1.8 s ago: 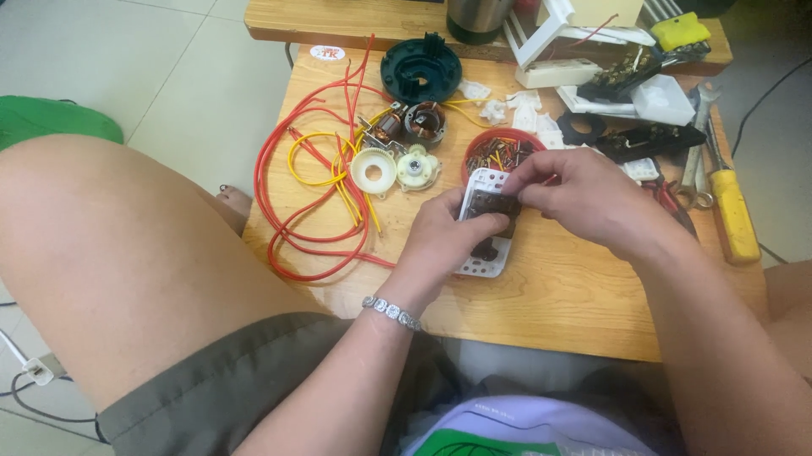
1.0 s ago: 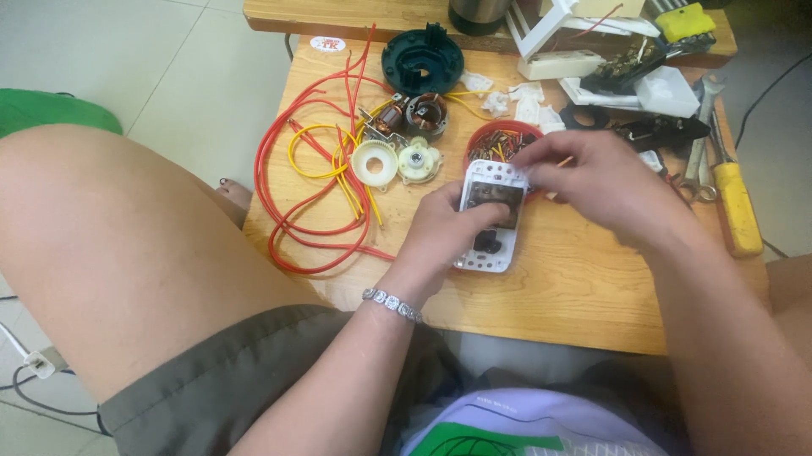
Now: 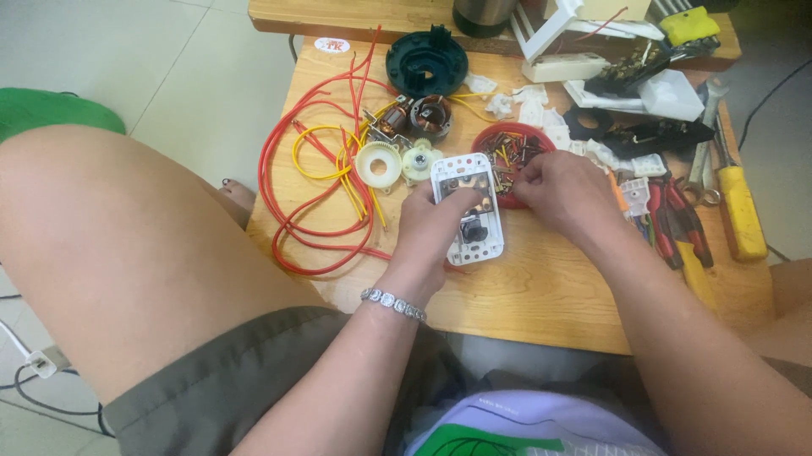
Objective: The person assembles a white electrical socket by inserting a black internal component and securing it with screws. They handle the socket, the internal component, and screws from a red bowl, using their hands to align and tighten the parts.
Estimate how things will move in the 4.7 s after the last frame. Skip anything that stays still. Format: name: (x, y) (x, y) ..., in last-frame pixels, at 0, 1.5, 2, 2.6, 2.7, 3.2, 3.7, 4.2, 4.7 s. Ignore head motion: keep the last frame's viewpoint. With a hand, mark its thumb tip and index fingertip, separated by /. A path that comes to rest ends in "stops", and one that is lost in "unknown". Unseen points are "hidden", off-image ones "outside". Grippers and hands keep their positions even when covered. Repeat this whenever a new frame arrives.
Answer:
small metal screw: hidden hidden hidden hidden hidden hidden (496, 159) (487, 178) (485, 177)
right hand: (525, 190)/(524, 190) (530, 175)/(521, 166) (519, 181)/(512, 175) (513, 182)/(512, 177) (510, 183)/(511, 176) (511, 183)/(509, 176) (497, 164)/(492, 157) (490, 182)/(487, 175) (485, 175)/(485, 176)

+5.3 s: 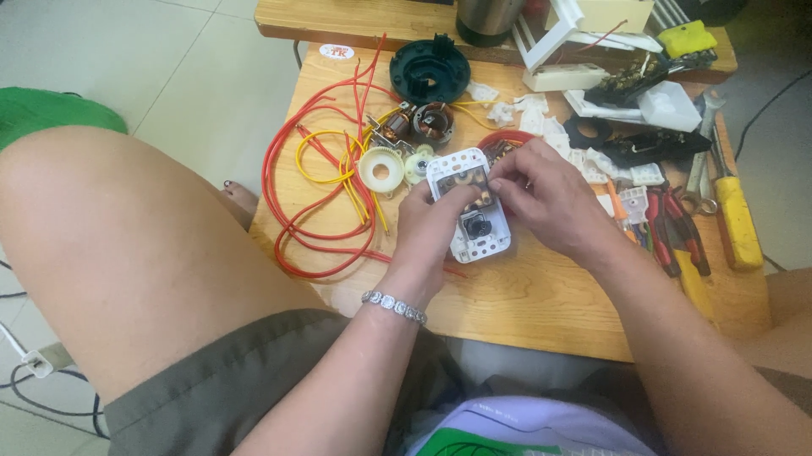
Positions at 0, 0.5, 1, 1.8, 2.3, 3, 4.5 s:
white electrical socket with black insert: (468, 205) (472, 195) (480, 193) (482, 194) (490, 194) stops
left hand: (476, 186)/(460, 183) (482, 182)/(462, 176) (492, 183)/(470, 171) (491, 187)/(467, 170) (498, 182)/(478, 170) (500, 186)/(484, 175) (499, 179)/(482, 170)
right hand: (496, 183)/(492, 178) (500, 181)/(494, 185) (507, 171)/(503, 179) (501, 173)/(513, 169) (511, 164)/(506, 161) stops

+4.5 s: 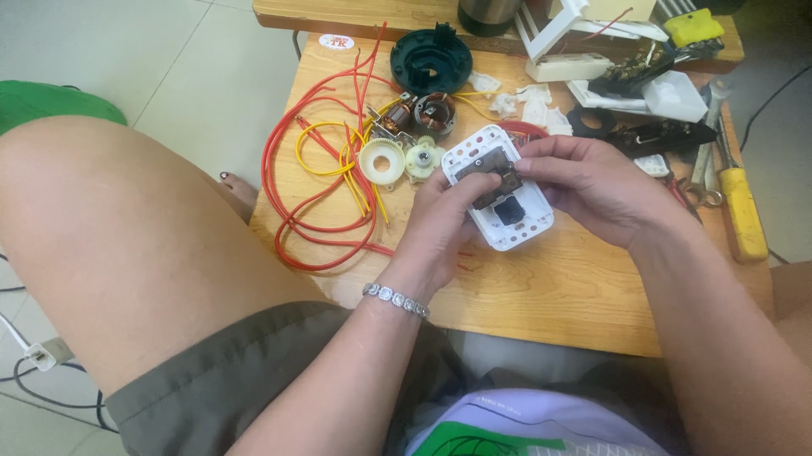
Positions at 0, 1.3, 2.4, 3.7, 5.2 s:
white electrical socket with black insert: (497, 187) (494, 183) (522, 205) (480, 161) (477, 155)
left hand: (503, 174)/(486, 165) (475, 151)/(470, 154) (495, 179)/(503, 179) (470, 165)/(458, 161) (484, 170)/(458, 157)
right hand: (513, 161)/(507, 156) (497, 185)/(497, 162) (530, 196)/(512, 184) (502, 257)/(506, 247) (504, 240)/(510, 246)

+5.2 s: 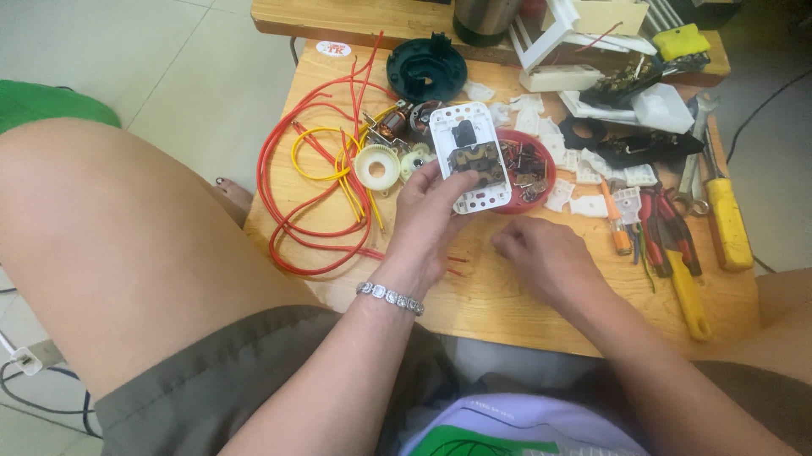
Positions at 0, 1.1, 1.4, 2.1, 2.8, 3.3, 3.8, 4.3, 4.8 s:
white electrical socket with black insert: (471, 158) (476, 161) (478, 164) (478, 163) (480, 162) (480, 170) (482, 172) (480, 166) (486, 164)
left hand: (478, 173)/(452, 160) (487, 181)/(456, 165) (495, 181)/(462, 168) (497, 186)/(460, 171) (497, 182)/(461, 170) (495, 173)/(465, 172) (498, 174)/(465, 175) (494, 177)/(461, 170) (487, 176)/(466, 162)
right hand: (497, 243)/(502, 248) (505, 207)/(514, 200) (511, 201)/(511, 198) (517, 199)/(512, 200) (514, 198)/(513, 199) (515, 185)/(526, 183) (518, 195)/(522, 187) (515, 198)/(521, 190) (543, 180)/(545, 173)

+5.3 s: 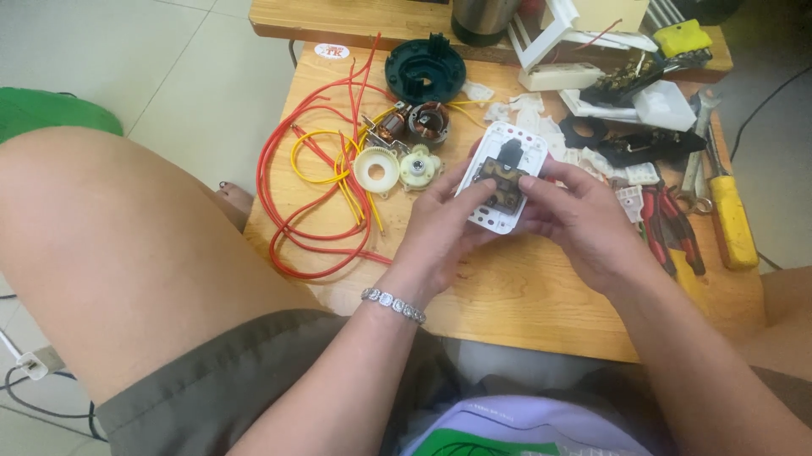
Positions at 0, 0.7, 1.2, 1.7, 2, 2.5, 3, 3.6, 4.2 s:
white electrical socket with black insert: (501, 179) (508, 162) (492, 163) (464, 164) (461, 164) (466, 165) stops
left hand: (492, 179)/(476, 164) (500, 177)/(472, 154) (484, 171)/(466, 160) (456, 165)/(447, 167) (452, 162)/(441, 165) (455, 164)/(444, 168) stops
right hand: (518, 175)/(525, 165) (522, 165)/(538, 156) (497, 180)/(512, 178) (548, 188)/(552, 181) (538, 187)/(533, 182) (538, 194)/(539, 193) (529, 191)/(533, 188) (527, 197)/(536, 196) (534, 171)/(541, 186)

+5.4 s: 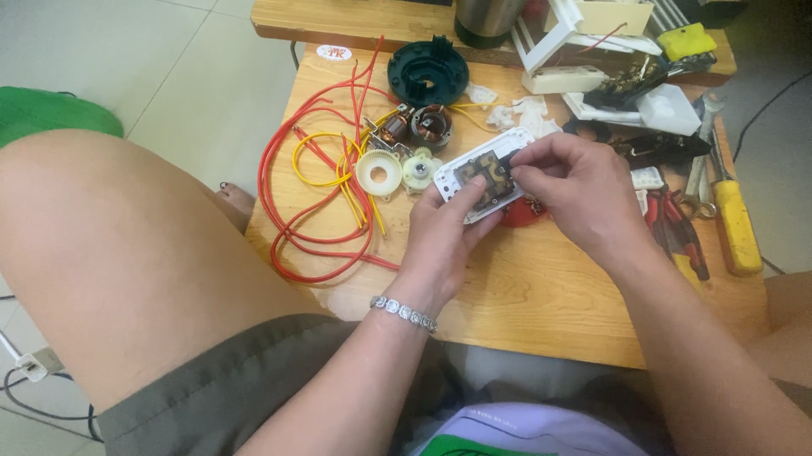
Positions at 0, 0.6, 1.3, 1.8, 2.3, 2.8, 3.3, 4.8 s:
white electrical socket with black insert: (488, 175) (496, 177) (496, 175) (493, 169) (494, 164) (491, 167) (487, 168) (479, 188)
left hand: (482, 176)/(472, 174) (494, 180)/(475, 172) (493, 177)/(479, 169) (489, 169)/(477, 167) (487, 166)/(478, 163) (481, 167)/(470, 167) (479, 170)/(461, 165) (482, 201)/(477, 185)
right hand: (516, 180)/(514, 164) (524, 180)/(515, 166) (525, 174)/(527, 151) (526, 166)/(522, 146) (531, 169)/(526, 145) (526, 168)/(520, 145) (531, 155)/(546, 163) (578, 170)/(573, 167)

